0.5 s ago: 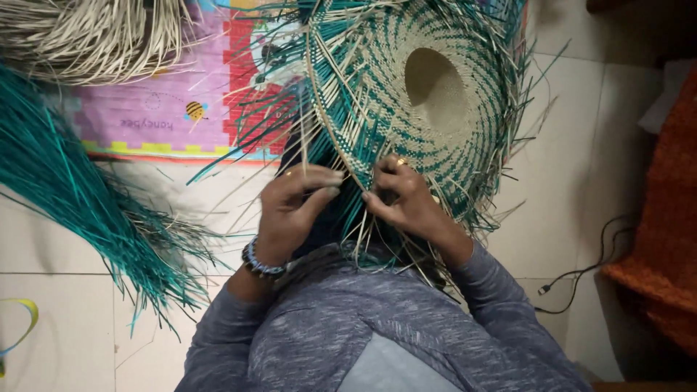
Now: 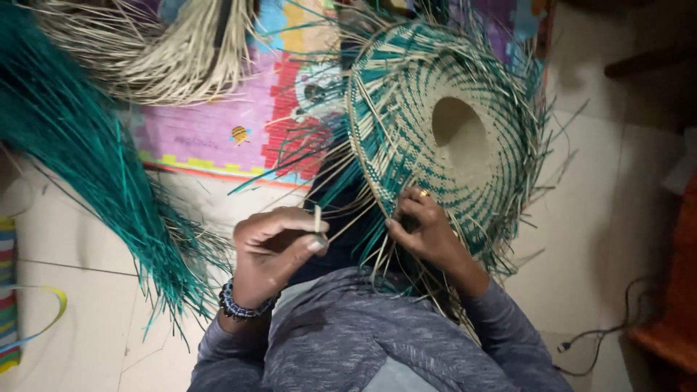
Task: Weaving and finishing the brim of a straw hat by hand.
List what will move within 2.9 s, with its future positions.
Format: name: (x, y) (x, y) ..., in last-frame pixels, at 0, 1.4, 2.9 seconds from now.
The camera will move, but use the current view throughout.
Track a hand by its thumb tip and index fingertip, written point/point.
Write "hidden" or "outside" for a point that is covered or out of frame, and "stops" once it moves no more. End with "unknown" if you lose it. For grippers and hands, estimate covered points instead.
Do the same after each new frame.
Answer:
left hand: (322, 242)/(319, 233) (366, 204)/(369, 200) (381, 208)/(374, 198)
right hand: (387, 222)/(398, 223) (386, 224)/(395, 226) (422, 227)/(401, 205)

